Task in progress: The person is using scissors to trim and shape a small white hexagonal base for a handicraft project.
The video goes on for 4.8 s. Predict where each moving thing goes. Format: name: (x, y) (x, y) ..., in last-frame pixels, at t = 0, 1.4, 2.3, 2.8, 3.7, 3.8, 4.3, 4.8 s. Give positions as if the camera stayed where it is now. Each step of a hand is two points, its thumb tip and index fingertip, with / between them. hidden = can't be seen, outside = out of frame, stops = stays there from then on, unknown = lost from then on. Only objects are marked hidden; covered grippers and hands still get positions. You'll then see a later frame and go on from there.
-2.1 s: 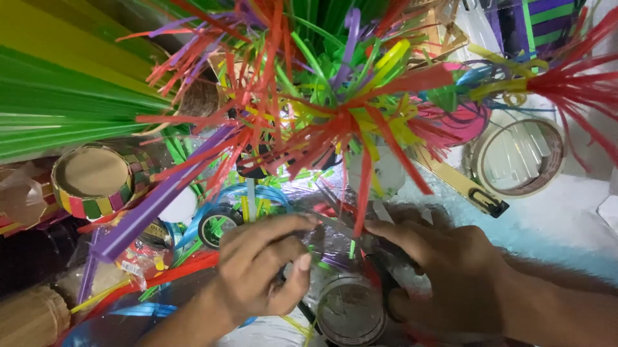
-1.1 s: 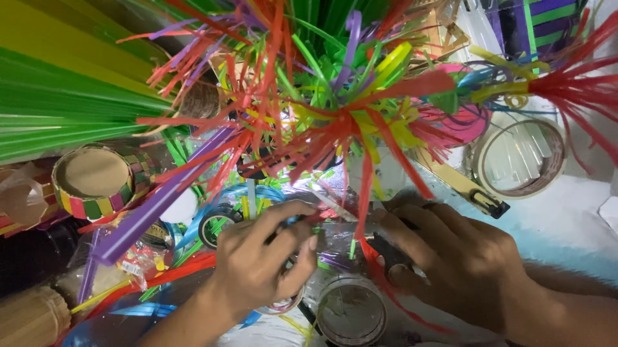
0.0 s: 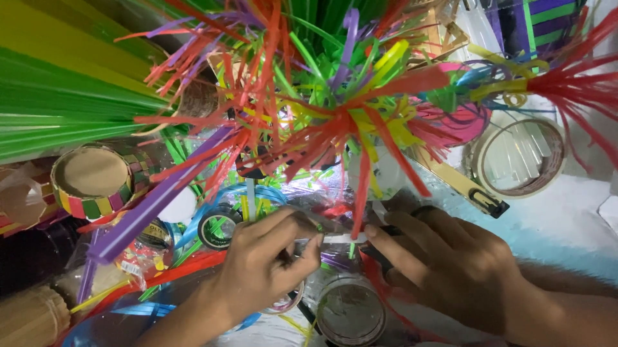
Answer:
black-handled scissors: (365, 239) (364, 268) (355, 263) (355, 261) (356, 256) (356, 256) (354, 251) (354, 259)
left hand: (318, 239)/(310, 243) (301, 244)/(304, 239) (304, 236)/(308, 244) (305, 233)/(310, 245) (310, 239)/(308, 239) (308, 239)/(306, 214) (312, 241)/(312, 234) (317, 243)/(315, 247)
right hand: (388, 255)/(369, 231) (386, 302)/(369, 254) (385, 300)/(359, 249) (386, 299)/(359, 248) (389, 294)/(362, 243) (394, 299)/(357, 242) (396, 291)/(361, 238) (390, 300)/(357, 247)

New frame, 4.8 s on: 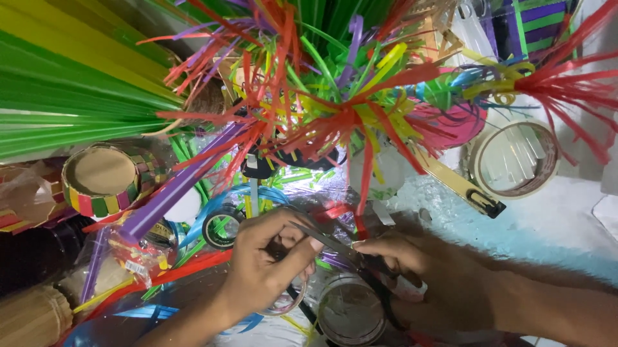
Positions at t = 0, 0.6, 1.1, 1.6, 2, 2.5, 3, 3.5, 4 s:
black-handled scissors: (355, 257) (359, 255) (359, 255) (360, 259) (358, 264) (368, 252) (360, 264) (373, 249) (373, 247)
left hand: (320, 240)/(317, 244) (313, 231)/(317, 233) (316, 234)/(319, 244) (307, 228)/(312, 230) (300, 235)/(302, 234) (321, 246)/(327, 241) (323, 246)/(326, 236) (311, 218)/(308, 219) (308, 217)/(309, 213)
right hand: (390, 297)/(357, 245) (385, 298)/(360, 246) (392, 299)/(363, 244) (383, 314)/(361, 248) (408, 291)/(362, 255) (394, 306)/(368, 245) (384, 324)/(356, 257) (410, 287)/(376, 239) (388, 299)/(365, 245)

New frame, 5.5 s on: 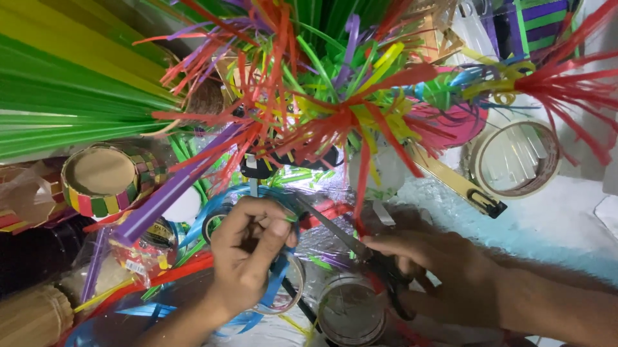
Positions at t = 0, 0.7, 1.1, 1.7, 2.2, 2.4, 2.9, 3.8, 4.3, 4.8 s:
black-handled scissors: (364, 253) (363, 241) (365, 235) (366, 233) (364, 231) (365, 231) (365, 231) (473, 237) (473, 232) (473, 230)
small green plastic strip: (289, 219) (283, 215) (280, 210) (281, 211) (281, 211) (281, 211) (282, 212) (306, 241) stops
left hand: (282, 223)/(287, 224) (276, 220)/(282, 221) (272, 216)/(276, 220) (274, 216)/(278, 221) (274, 216)/(277, 221) (273, 216)/(277, 221) (276, 216)/(278, 222) (301, 252)/(301, 242) stops
right hand: (409, 288)/(369, 238) (396, 257)/(380, 242) (398, 255)/(384, 236) (395, 255)/(382, 233) (398, 253)/(381, 232) (400, 245)/(380, 229) (400, 245)/(383, 229) (534, 285)/(487, 226) (545, 284)/(500, 223) (546, 276)/(498, 221)

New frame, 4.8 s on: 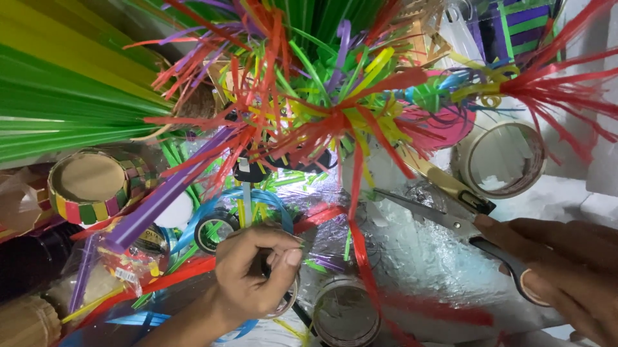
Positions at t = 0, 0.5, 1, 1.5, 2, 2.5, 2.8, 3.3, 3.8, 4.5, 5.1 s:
black-handled scissors: (464, 229) (463, 229) (462, 227) (462, 230) (462, 230) (461, 229) (414, 267) (362, 267) (358, 263) stops
left hand: (294, 255)/(295, 244) (293, 256)/(295, 245) (295, 254)/(295, 245) (296, 252)/(296, 244) (296, 253)/(296, 244) (296, 253)/(296, 244) (299, 251)/(301, 241) (296, 249)/(303, 242) (296, 249)/(303, 241) (299, 243)/(302, 240) (304, 245)/(302, 241)
right hand: (534, 272)/(487, 220) (536, 272)/(486, 218) (532, 274)/(483, 215) (525, 274)/(481, 216) (529, 274)/(479, 219) (523, 273)/(479, 217) (455, 310)/(425, 255) (407, 304)/(371, 255) (406, 301)/(366, 248) (404, 290)/(365, 249) (405, 297)/(361, 246)

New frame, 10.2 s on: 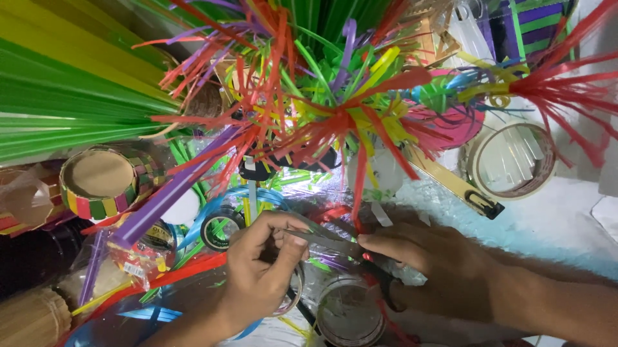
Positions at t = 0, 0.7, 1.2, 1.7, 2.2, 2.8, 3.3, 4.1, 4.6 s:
black-handled scissors: (356, 251) (357, 250) (372, 249) (369, 245) (371, 237) (390, 260) (448, 243) (408, 238) (392, 213)
white hexagonal base: (377, 172) (377, 172) (377, 172) (377, 172) (377, 172) (377, 172) (377, 172) (255, 259) (267, 249)
left hand: (299, 237)/(305, 228) (302, 237)/(303, 247) (306, 230)/(303, 215) (318, 219)/(297, 231) (334, 243)/(324, 206) (282, 223)/(268, 226) (392, 227)/(362, 153) (279, 279)/(217, 253) (276, 274)/(246, 236)
right hand: (394, 286)/(364, 240) (398, 279)/(372, 242) (426, 290)/(377, 242) (412, 291)/(374, 237) (406, 258)/(378, 235) (430, 294)/(401, 255) (460, 294)/(485, 249) (458, 274)/(425, 232) (448, 239)/(408, 216)

